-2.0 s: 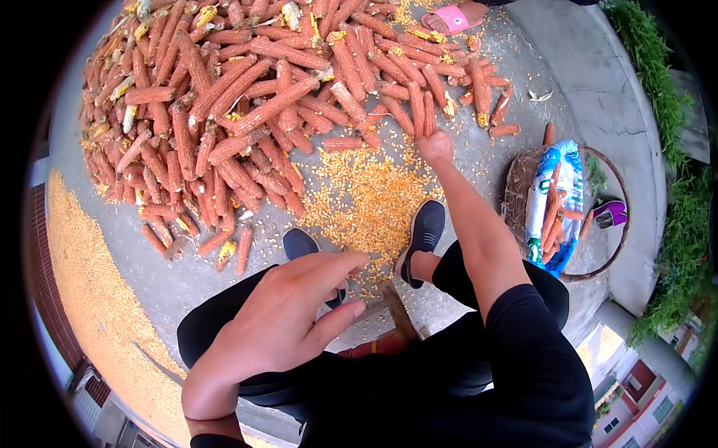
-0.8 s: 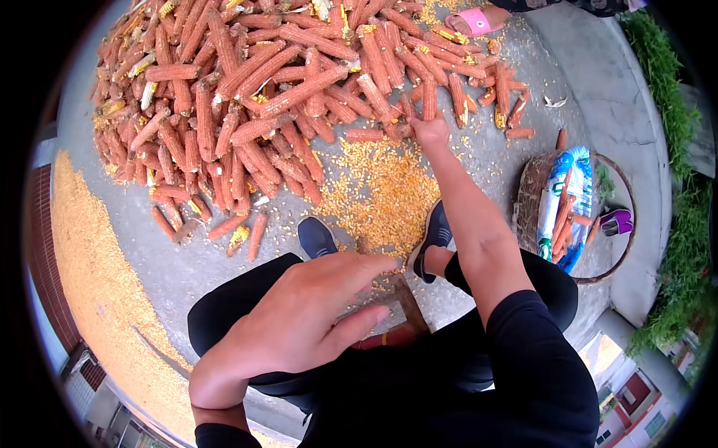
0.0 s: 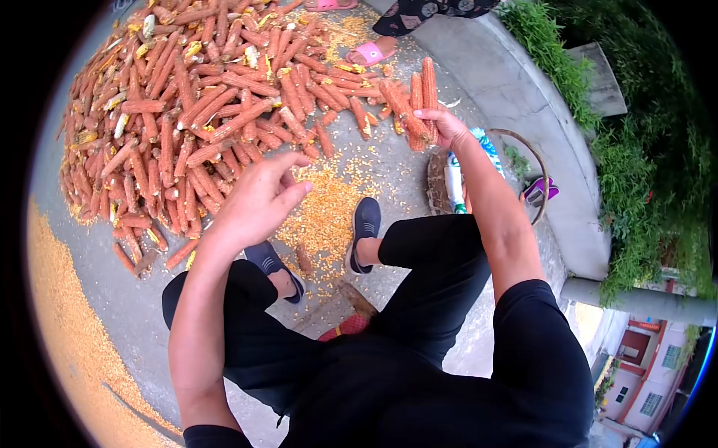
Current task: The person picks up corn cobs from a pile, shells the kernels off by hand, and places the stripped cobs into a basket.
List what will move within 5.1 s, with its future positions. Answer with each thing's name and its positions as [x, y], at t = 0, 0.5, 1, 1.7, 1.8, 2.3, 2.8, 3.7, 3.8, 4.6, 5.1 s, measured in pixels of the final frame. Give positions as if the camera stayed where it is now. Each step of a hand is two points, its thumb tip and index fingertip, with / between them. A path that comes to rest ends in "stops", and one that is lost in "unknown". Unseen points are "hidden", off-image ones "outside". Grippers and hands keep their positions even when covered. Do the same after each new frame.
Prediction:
pair of bare red corn cobs: [423, 99] [502, 167] hidden hidden hidden hidden hidden hidden hidden hidden hidden
pair of bare red corn cobs: [324, 137] [324, 137] [324, 137] [322, 144] [315, 150] [290, 134] [222, 134] [261, 142] [266, 145] [303, 166] [321, 178]
left hand: [304, 186]/[304, 164] [305, 194]/[302, 173] [331, 224]/[328, 199] [306, 217]/[311, 188] [304, 217]/[310, 189] [248, 128]/[243, 134] [213, 95]/[215, 110] [239, 81]/[248, 97] [238, 83]/[253, 97] [290, 94]/[286, 99] [325, 120]/[314, 106]
right hand: [415, 112]/[405, 104] [494, 183]/[500, 182] [444, 139]/[447, 131] [307, 133]/[322, 121] [305, 135]/[323, 127] [280, 144]/[277, 126] [257, 190]/[236, 132] [254, 140]/[261, 121] [267, 139]/[265, 113] [308, 102]/[296, 111] [327, 91]/[309, 101]

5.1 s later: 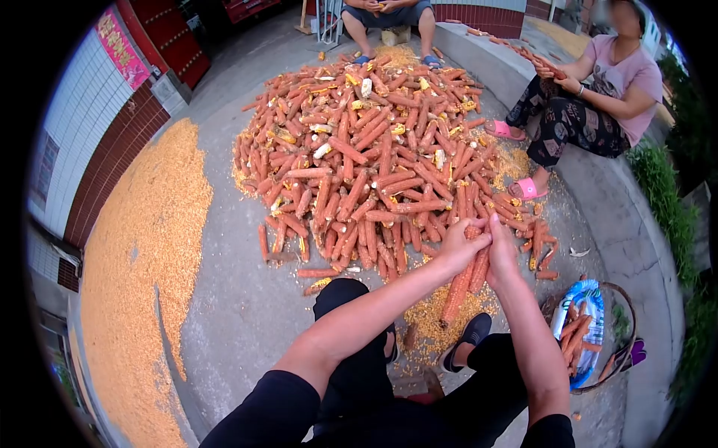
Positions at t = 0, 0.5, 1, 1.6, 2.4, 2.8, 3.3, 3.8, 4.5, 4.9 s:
pair of bare red corn cobs: [467, 274] [465, 252] [592, 333] hidden hidden hidden hidden hidden hidden hidden
red corn cob with yellow kernels at the tip: hidden hidden [450, 252] [450, 252] [446, 263] [447, 226] [472, 235] [489, 245] [482, 232] [463, 222]
pale red corn cob with white tip: [453, 230] [453, 230] [453, 230] [453, 230] [458, 250] [473, 200] [537, 250] [586, 314] hidden hidden
left hand: [489, 234]/[484, 222] [463, 212]/[457, 198] [440, 196]/[443, 191] [426, 191]/[435, 188] [418, 197]/[424, 196] [461, 229]/[458, 224] [468, 216]/[474, 229] [474, 218]/[479, 240] [477, 218]/[479, 223] [469, 213]/[468, 225]
right hand: [496, 215]/[481, 218] [461, 264]/[460, 244] [586, 343]/[590, 340] [505, 261]/[510, 263] [447, 263]/[443, 258] [453, 220]/[450, 215] [555, 254]/[534, 259] [588, 319]/[598, 313] [475, 246]/[482, 240] [462, 239]/[474, 237]

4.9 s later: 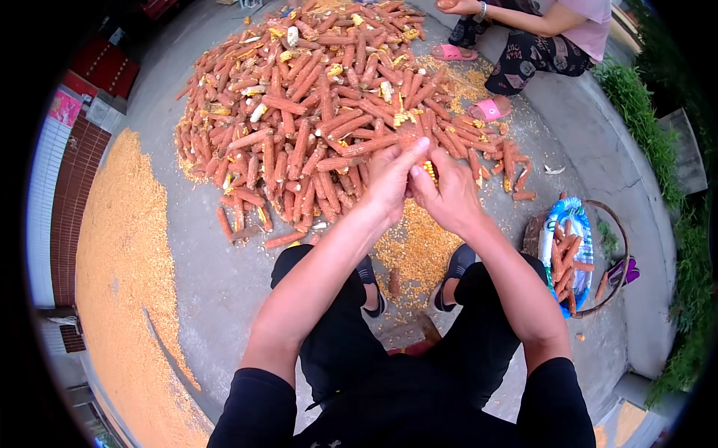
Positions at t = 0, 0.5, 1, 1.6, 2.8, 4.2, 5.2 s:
red corn cob with yellow kernels at the tip: [414, 151] [390, 164] [385, 170] [390, 171] [385, 161] [450, 160] [449, 172]
left hand: [423, 140]/[425, 154] [408, 147]/[400, 138] [397, 140]/[390, 142] [384, 121]/[376, 131] [369, 121]/[381, 135] [445, 171]/[447, 150] [434, 183]/[440, 167]
right hand: [420, 172]/[435, 167] [409, 183]/[421, 175] [414, 173]/[404, 176] [422, 175]/[407, 182] [419, 177]/[420, 183] [450, 149]/[462, 154] [462, 160]/[458, 156]

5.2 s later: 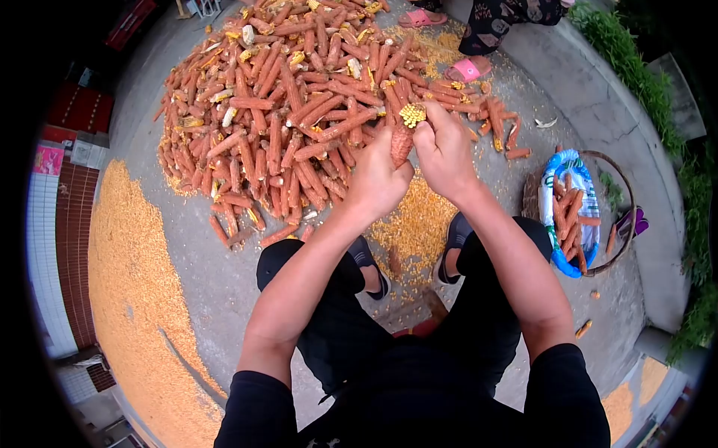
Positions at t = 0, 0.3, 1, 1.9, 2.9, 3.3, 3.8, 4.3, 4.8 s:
red corn cob with yellow kernels at the tip: [403, 139] [400, 141] [398, 149] [397, 158] [393, 153] [390, 157] [392, 158] [391, 161] [384, 169]
left hand: [402, 154]/[405, 135] [408, 168]/[415, 151] [406, 174]/[405, 165] [411, 179]/[412, 173] [405, 166]/[406, 162] [405, 166]/[406, 165] [403, 175]/[403, 173] [409, 160]/[407, 161] [401, 155]/[401, 170]
right hand: [425, 123]/[421, 120] [420, 124]/[411, 127] [422, 126]/[409, 118] [422, 134]/[407, 135] [410, 136]/[399, 135] [415, 128]/[404, 130] [413, 138]/[404, 144] [409, 132]/[399, 134] [414, 127]/[405, 134]

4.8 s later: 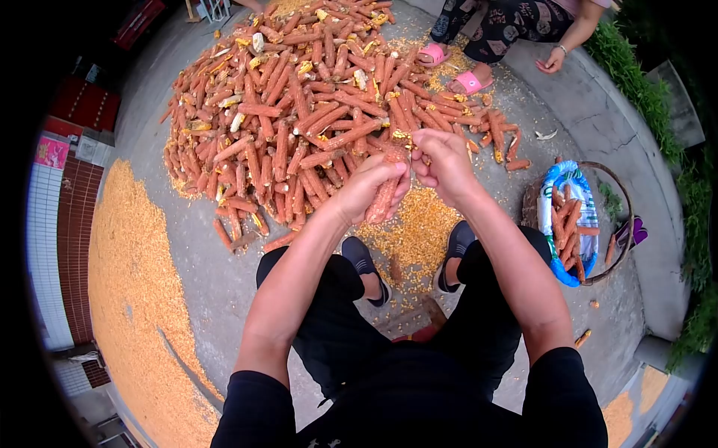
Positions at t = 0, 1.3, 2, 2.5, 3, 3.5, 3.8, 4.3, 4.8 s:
left hand: [405, 163]/[405, 178] [402, 154]/[408, 167] [405, 169]/[406, 182] [398, 166]/[404, 184] [398, 161]/[395, 153] [394, 165]/[391, 155] [404, 173]/[403, 166] [402, 169]/[399, 184] [374, 151]/[381, 153]
right hand: [418, 138]/[409, 144] [415, 148]/[405, 150] [408, 155]/[400, 158] [410, 151]/[409, 160] [406, 149]/[403, 158] [404, 153]/[399, 158] [410, 151]/[407, 161] [409, 155]/[401, 157] [378, 209]/[380, 206]

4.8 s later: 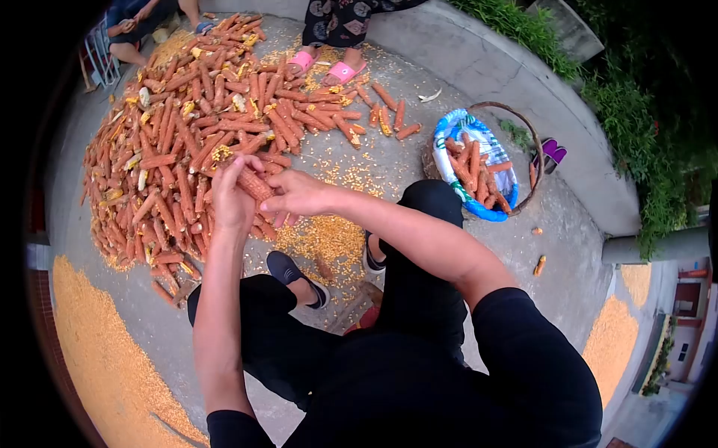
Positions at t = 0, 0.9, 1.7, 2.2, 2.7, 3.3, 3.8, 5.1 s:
red corn cob with yellow kernels at the tip: [251, 183] [477, 146] hidden hidden hidden hidden hidden hidden
pair of long red corn cobs: [211, 278] [211, 278] [211, 278] [211, 278] [211, 278] [211, 278] [211, 278] [135, 237]
left hand: [240, 158]/[247, 157] [192, 192]/[197, 191] [150, 276]/[153, 269] [287, 323]/[282, 318] [289, 257]/[277, 250] [265, 324]/[248, 320] [231, 285]/[207, 280] [133, 250]/[123, 204]
right hand: [260, 207]/[265, 205] [478, 146]/[484, 156] [489, 164]/[492, 164] [417, 176]/[415, 178] [412, 206]/[409, 200] [353, 257]/[341, 245] [390, 185]/[381, 179] [283, 172]/[276, 160]

